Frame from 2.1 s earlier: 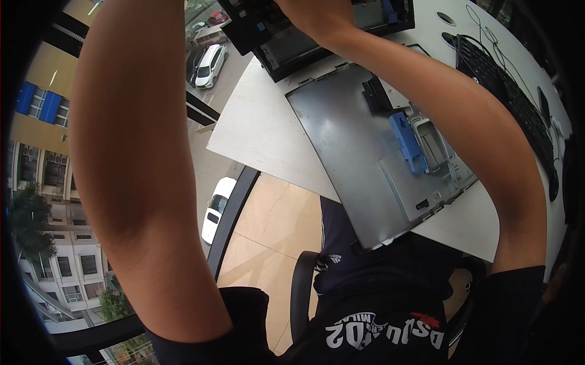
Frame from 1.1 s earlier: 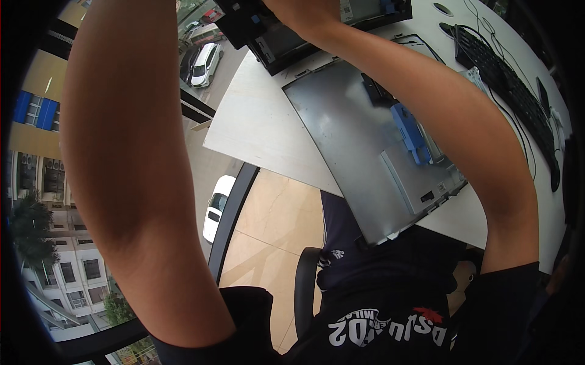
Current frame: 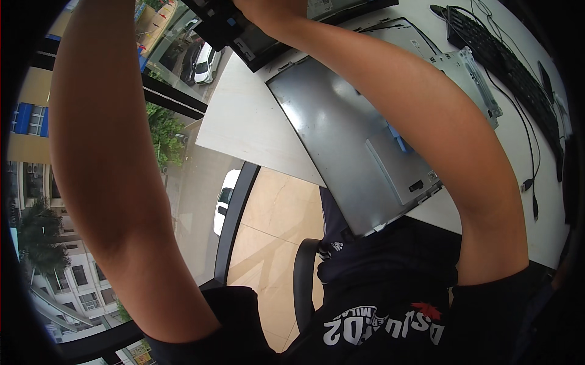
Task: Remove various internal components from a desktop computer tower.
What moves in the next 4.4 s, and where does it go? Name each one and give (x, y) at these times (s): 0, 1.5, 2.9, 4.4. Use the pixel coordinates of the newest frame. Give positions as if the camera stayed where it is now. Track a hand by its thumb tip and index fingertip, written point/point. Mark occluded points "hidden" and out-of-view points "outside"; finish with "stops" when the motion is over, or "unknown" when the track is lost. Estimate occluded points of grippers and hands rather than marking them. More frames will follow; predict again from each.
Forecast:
right hand: outside (252, 2)/(261, 13) outside (485, 116)/(484, 102)

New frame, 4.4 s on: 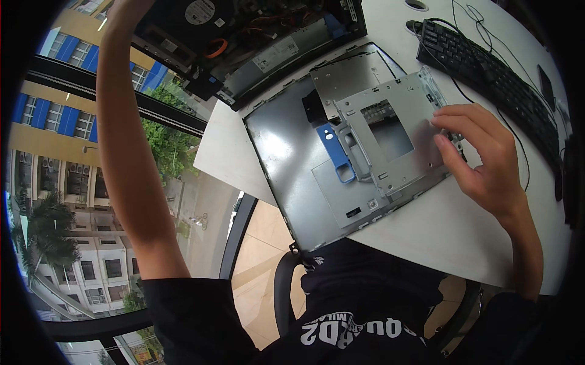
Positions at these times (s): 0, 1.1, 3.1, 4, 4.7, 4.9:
metal drive cage with blue handle: (388, 135) (388, 135) (383, 43) (380, 61) (324, 10) (335, 15)
left hand: outside (354, 175)/(382, 167) (197, 25)/outside (346, 107)/(351, 48) (310, 40)/(296, 15) (320, 42)/(301, 18)
right hand: (445, 140)/(444, 125) (476, 96)/(470, 81) (401, 114)/(423, 4) (402, 94)/(349, 86) (370, 23)/(357, 15) outside/(336, 8)

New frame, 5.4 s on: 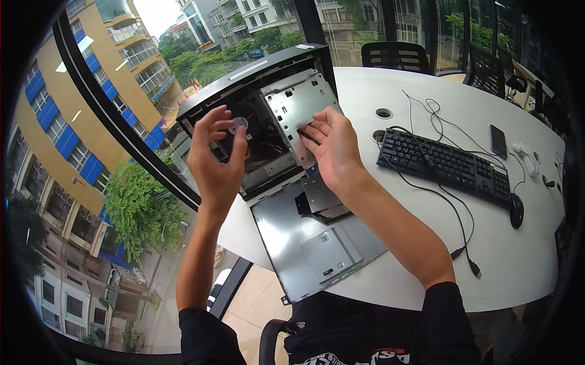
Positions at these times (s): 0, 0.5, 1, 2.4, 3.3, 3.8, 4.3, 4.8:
metal drive cage with blue handle: (303, 117) (306, 102) (301, 101) (299, 94) stops
left hand: (242, 129)/(227, 108) (264, 45)/(251, 54) (262, 56)/(259, 60) (283, 76)/(264, 59) (282, 73)/(266, 59) (283, 73)/(267, 62) (271, 93)/(262, 57) (269, 91)/(262, 58)
right hand: (319, 110)/(311, 116) (302, 95)/(297, 101) (303, 98)/(299, 103) (294, 95)/(287, 101) (325, 125)/(328, 120) (313, 134)/(327, 85) (313, 135)/(332, 91) (310, 136)/(331, 109)

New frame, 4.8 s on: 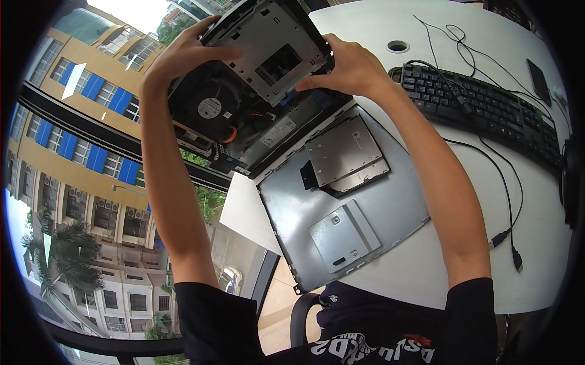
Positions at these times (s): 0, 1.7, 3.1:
metal drive cage with blue handle: (270, 53) (274, 100) (274, 100)
slim optical drive in black caddy: (346, 155) (346, 155) (345, 90)
left hand: (233, 57)/(221, 24) (243, 55)/(220, 17) (238, 47)/(225, 29)
right hand: (300, 93)/(323, 54) (272, 39)/(285, 22) (422, 66)/(340, 90)

